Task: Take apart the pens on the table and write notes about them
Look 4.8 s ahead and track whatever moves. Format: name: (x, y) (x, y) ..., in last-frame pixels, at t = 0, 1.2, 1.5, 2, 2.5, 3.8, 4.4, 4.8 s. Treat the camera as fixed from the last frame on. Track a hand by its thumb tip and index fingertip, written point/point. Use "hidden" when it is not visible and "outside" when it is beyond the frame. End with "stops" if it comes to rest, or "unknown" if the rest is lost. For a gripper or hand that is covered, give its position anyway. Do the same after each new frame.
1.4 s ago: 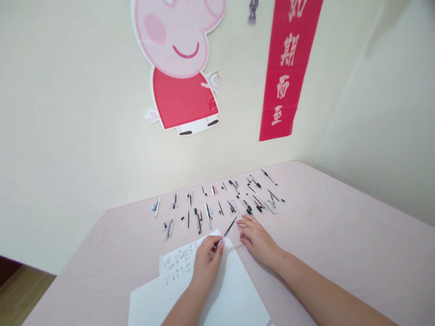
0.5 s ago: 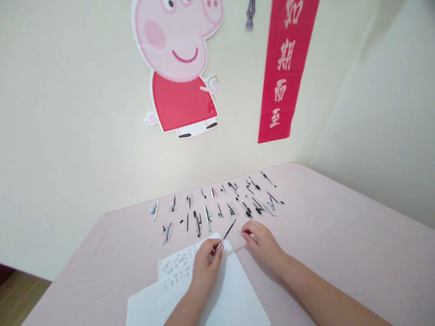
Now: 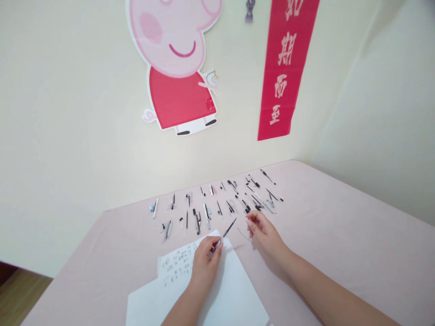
clear pen barrel: (243, 235) (243, 235) (243, 235) (243, 235) (243, 235) (250, 220) (255, 215) (254, 216)
right hand: (248, 221)/(247, 220) (251, 219)/(252, 226) (250, 219)/(251, 226) (247, 222)/(246, 229) (257, 216)/(245, 225) (247, 222)/(246, 220) (255, 214)/(254, 214) (253, 217)/(251, 216)

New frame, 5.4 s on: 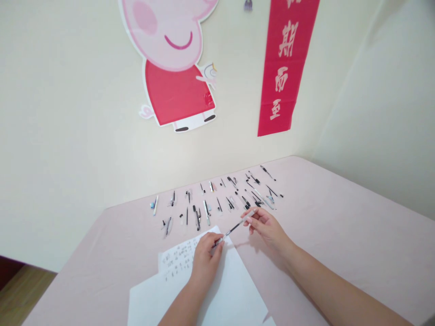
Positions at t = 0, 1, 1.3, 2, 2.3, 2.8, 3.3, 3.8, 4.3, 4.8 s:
clear pen barrel: (247, 216) (239, 228) (240, 230) (237, 228) (238, 229) (238, 230) (238, 231) (238, 232) (234, 232) (234, 233)
right hand: (247, 218)/(246, 216) (238, 231)/(238, 228) (239, 231)/(242, 231) (244, 221)/(246, 226) (243, 222)/(250, 229) (244, 222)/(250, 231) (243, 223)/(251, 234) (243, 222)/(252, 234) (241, 224)/(245, 236) (239, 226)/(244, 237)

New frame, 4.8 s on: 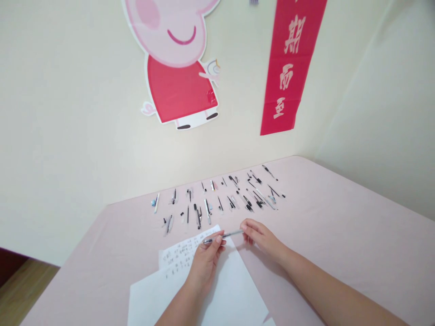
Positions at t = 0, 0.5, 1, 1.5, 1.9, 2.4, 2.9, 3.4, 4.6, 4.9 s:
gel pen with grey grip and black refill: (224, 236) (224, 238) (223, 238) (225, 240) (223, 237) (224, 237) (224, 238) (221, 235) (240, 247) (253, 232)
left hand: (221, 237)/(222, 232) (222, 238)/(223, 233) (222, 238)/(224, 233) (227, 242)/(228, 236) (220, 238)/(222, 232) (224, 240)/(225, 235) (224, 239)/(226, 235) (223, 240)/(224, 231) (233, 258)/(236, 243) (239, 269)/(246, 264)
right hand: (241, 226)/(245, 236) (242, 223)/(245, 239) (242, 226)/(246, 236) (241, 225)/(248, 236) (241, 225)/(245, 235) (241, 227)/(247, 236) (241, 226)/(248, 236) (245, 222)/(242, 219) (243, 238)/(234, 232) (240, 231)/(237, 229)

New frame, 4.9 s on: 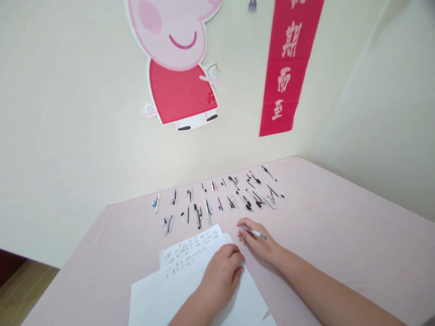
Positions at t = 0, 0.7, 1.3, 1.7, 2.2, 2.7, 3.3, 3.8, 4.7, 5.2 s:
gel pen with grey grip and black refill: (252, 231) (242, 223) (233, 225) (230, 227) (221, 226) (221, 233) (220, 234) (220, 235) (220, 230) (218, 231)
left hand: (239, 268)/(246, 263) (241, 272)/(248, 254) (239, 273)/(248, 255) (239, 272)/(248, 256) (239, 270)/(245, 257) (222, 283)/(216, 256) stops
right hand: (240, 230)/(237, 229) (226, 231)/(228, 231) (225, 237)/(224, 238) (222, 238)/(221, 239) (212, 240)/(212, 240) (213, 244)/(211, 245) stops

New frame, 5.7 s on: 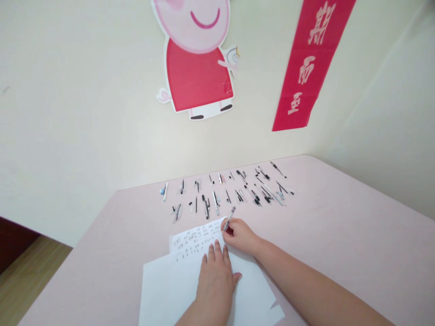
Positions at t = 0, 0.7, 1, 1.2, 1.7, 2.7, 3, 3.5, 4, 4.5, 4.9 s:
gel pen with grey grip and black refill: (228, 220) (230, 219) (234, 215) (235, 214) (240, 206) (240, 219) (239, 221) (236, 223) stops
right hand: (226, 234)/(222, 236) (226, 234)/(223, 235) (225, 228)/(225, 228) (224, 225)/(226, 225) (229, 216)/(232, 219) (227, 229)/(226, 228) (230, 231)/(226, 230) (228, 234)/(225, 233) stops

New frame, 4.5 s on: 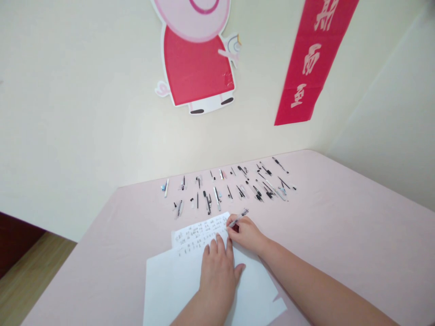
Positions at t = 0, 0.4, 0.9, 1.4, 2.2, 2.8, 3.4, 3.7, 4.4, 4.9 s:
gel pen with grey grip and black refill: (237, 219) (236, 220) (240, 216) (241, 215) (238, 217) (239, 217) (239, 218) (242, 213) (241, 235) (238, 238)
left hand: (239, 262)/(228, 238) (239, 261)/(229, 238) (239, 262)/(229, 237) (240, 262)/(230, 236) (241, 257)/(229, 234) (242, 257)/(229, 234) (241, 257)/(229, 235) (241, 258)/(229, 233) (245, 258)/(243, 237) (253, 269)/(253, 252)
right hand: (231, 230)/(227, 230) (231, 231)/(227, 231) (234, 226)/(230, 226) (233, 226)/(230, 225) (232, 227)/(229, 227) (232, 228)/(229, 227) (234, 229)/(230, 229) (232, 224)/(230, 225) (229, 225)/(222, 223) (229, 229)/(219, 222)

